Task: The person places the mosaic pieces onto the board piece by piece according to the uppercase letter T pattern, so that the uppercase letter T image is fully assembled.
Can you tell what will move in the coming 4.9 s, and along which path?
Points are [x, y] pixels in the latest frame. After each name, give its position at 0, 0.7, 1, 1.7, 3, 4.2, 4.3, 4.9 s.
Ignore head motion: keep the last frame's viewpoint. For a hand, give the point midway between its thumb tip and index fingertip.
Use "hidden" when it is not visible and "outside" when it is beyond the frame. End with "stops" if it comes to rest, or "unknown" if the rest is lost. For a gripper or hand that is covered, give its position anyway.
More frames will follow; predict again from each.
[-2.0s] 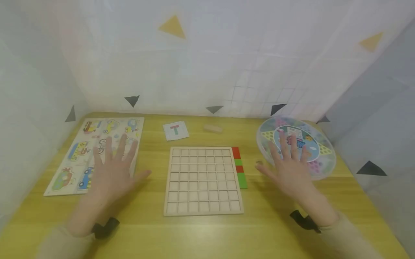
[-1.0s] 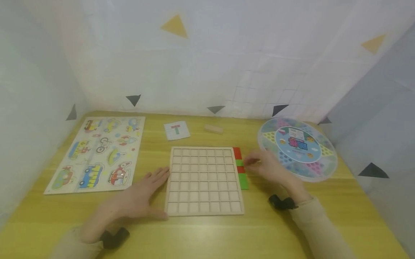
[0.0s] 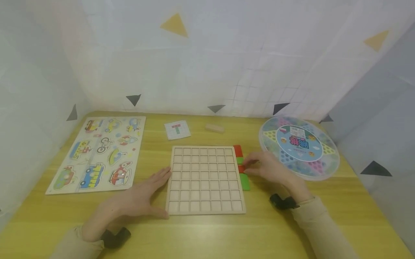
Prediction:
red square mosaic tile: [242, 169] [242, 169] [242, 169] [242, 167] [202, 155] [195, 158] stops
right hand: [247, 169] [247, 170] [247, 170] [249, 167] [209, 155] [200, 157] stops

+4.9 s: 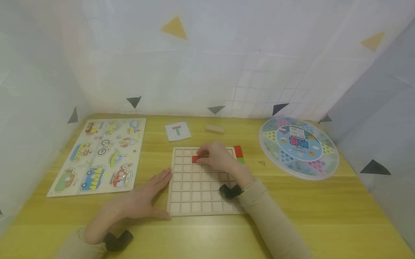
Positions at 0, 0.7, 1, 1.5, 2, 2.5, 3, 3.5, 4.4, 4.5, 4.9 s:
right hand: [201, 159] [206, 153] [225, 144] [249, 147] [250, 151] [247, 154] [246, 155] stops

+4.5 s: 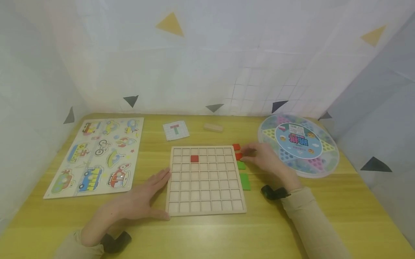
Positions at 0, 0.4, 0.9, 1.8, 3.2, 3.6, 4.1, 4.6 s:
red square mosaic tile: [239, 156] [239, 157] [241, 153] [236, 152] [200, 154] [199, 155] [201, 157] [202, 158]
right hand: [244, 156] [245, 156] [248, 153] [243, 153] [206, 155] [205, 156] stops

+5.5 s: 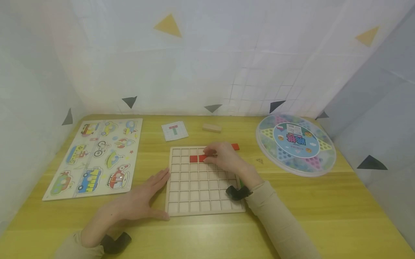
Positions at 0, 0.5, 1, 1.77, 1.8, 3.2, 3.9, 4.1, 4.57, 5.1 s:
right hand: [207, 158] [207, 159] [207, 159] [228, 137] [230, 136] [234, 144] [238, 146] [239, 146] stops

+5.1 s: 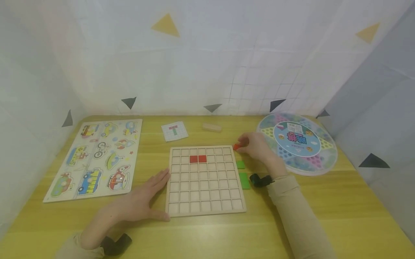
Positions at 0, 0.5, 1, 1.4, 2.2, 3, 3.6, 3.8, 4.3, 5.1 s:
red square mosaic tile: [237, 147] [237, 145] [229, 144] [220, 146] [210, 151] [210, 156] stops
right hand: [242, 145] [243, 143] [235, 142] [225, 146] [216, 151] [215, 156] stops

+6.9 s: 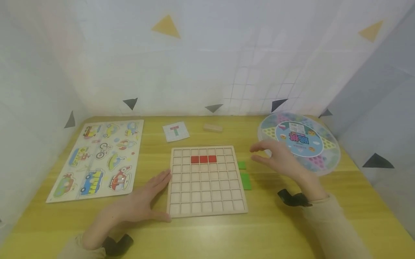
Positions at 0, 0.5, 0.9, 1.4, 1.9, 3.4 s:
green square mosaic tile: [242, 165] [242, 165] [242, 165] [242, 165] [242, 165] [230, 158]
right hand: [255, 155] [250, 161] [248, 164] [248, 165] [247, 165] [238, 158]

